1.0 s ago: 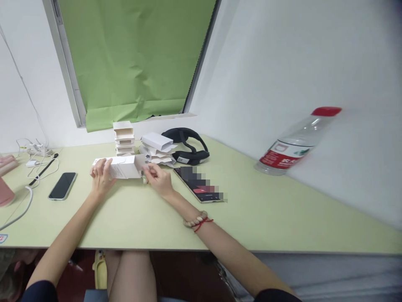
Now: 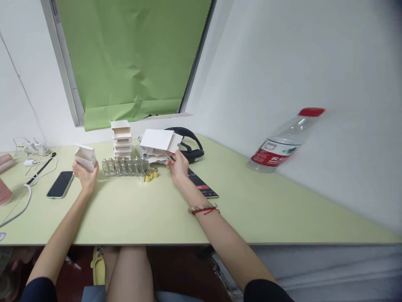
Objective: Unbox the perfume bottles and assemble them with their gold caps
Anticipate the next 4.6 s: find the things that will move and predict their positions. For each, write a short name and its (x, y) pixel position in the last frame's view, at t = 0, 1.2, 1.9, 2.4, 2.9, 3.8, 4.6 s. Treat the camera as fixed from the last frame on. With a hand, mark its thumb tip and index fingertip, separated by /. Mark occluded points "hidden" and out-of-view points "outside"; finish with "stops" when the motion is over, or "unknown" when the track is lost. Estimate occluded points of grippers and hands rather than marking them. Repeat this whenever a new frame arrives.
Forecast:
white outer carton: (158, 142) (154, 138) (154, 138) (153, 135) (154, 139) (165, 136) (196, 159)
right hand: (174, 146)/(173, 152) (168, 149)/(167, 151) (161, 156)/(159, 150) (156, 159)/(159, 144) (152, 161)/(167, 139) (150, 163)/(163, 144) (183, 160)/(198, 151)

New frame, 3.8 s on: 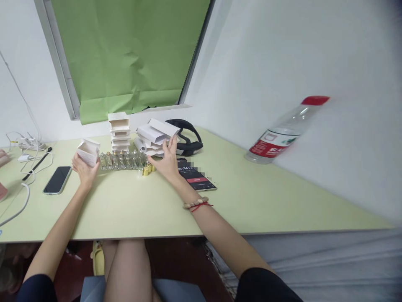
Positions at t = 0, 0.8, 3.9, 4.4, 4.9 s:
white outer carton: (163, 128) (194, 152) (147, 129) (147, 130) (154, 128)
white inner box tray: (89, 153) (90, 153) (81, 155) (81, 156) (85, 154)
left hand: (98, 161)/(78, 151) (99, 161)/(79, 151) (90, 160)/(72, 155) stops
right hand: (148, 156)/(161, 137) (181, 153)/(196, 143) (156, 138)/(153, 140) (156, 143)/(154, 137) (124, 140)/(118, 132)

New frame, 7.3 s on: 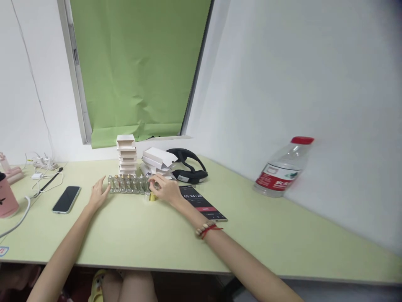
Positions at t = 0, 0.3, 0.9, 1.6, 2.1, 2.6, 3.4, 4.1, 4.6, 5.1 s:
round clear perfume bottle: (111, 185) (111, 185) (108, 185) (117, 198) (132, 206) (137, 208) (139, 209) (137, 206) (139, 204) (141, 203)
small spray nozzle: (154, 182) (177, 180) hidden hidden (172, 186) (140, 192) (141, 197) (140, 195) stops
left hand: (109, 185)/(106, 177) (112, 184)/(106, 175) (111, 182)/(109, 178) (118, 193)/(113, 197) (138, 205)/(131, 204) (140, 208)/(137, 204) (142, 213)/(135, 207) (141, 211)/(136, 202) (138, 203)/(135, 196) (135, 201)/(138, 187)
right hand: (152, 183)/(148, 183) (171, 178)/(167, 178) (171, 190)/(162, 187) (168, 193)/(161, 188) (169, 186)/(167, 184) (141, 194)/(137, 189) (142, 199)/(137, 196) (141, 198)/(138, 195) (157, 183)/(153, 182) (153, 187)/(148, 184)

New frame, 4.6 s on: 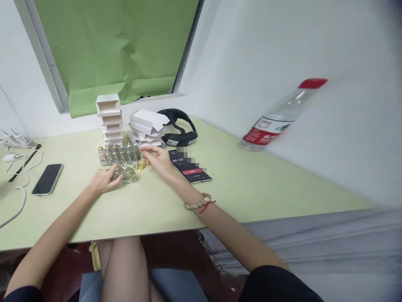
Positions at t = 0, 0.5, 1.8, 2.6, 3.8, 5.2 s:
left hand: (123, 175)/(120, 168) (120, 174)/(122, 159) (122, 174)/(121, 171) (123, 175)/(121, 174) (125, 176)/(121, 174) (122, 176)/(126, 160)
right hand: (142, 152)/(137, 151) (137, 158)/(132, 155) (133, 166)/(130, 164) (131, 158)/(126, 155) (130, 162)/(126, 156) (128, 164)/(124, 160)

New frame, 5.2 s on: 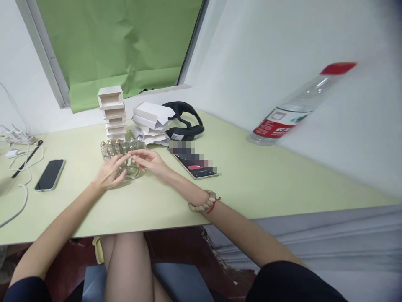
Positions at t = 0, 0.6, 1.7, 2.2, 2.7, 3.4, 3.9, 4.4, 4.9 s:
round clear perfume bottle: (129, 170) (130, 170) (124, 172) (106, 168) (100, 166) (82, 157) (82, 152) (80, 147) (80, 147)
shiny metallic bottle cap: (129, 160) (130, 161) (123, 163) (104, 159) (96, 158) (78, 149) (78, 143) (77, 137) (77, 137)
left hand: (125, 171)/(129, 156) (126, 170)/(129, 156) (124, 176)/(122, 158) (106, 167)/(102, 155) (98, 164)/(98, 153) (83, 154)/(79, 147) (83, 158)/(83, 153) (86, 157)/(80, 147) (104, 157)/(102, 146)
right hand: (131, 159)/(126, 156) (131, 158)/(125, 155) (135, 158)/(129, 155) (140, 155)/(138, 152) (141, 154)/(139, 152) (141, 155)/(139, 153) (140, 156)/(138, 153) (141, 155)/(139, 153) (154, 144)/(153, 144)

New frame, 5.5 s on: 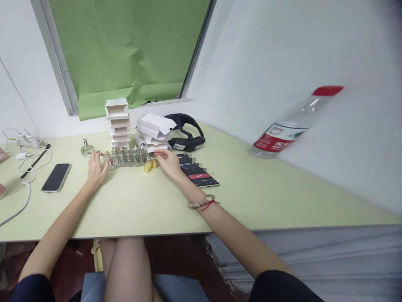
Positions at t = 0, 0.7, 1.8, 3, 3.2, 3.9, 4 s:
round pink perfume bottle: (109, 160) (113, 169) stops
left hand: (106, 161)/(104, 154) (108, 163)/(109, 164) (98, 162)/(97, 155) (106, 164)/(105, 170) (106, 163)/(103, 174) (115, 174)/(108, 178) (116, 174)/(108, 178)
right hand: (156, 155)/(154, 153) (149, 157)/(149, 151) (151, 158)/(151, 156) (154, 162)/(151, 161) stops

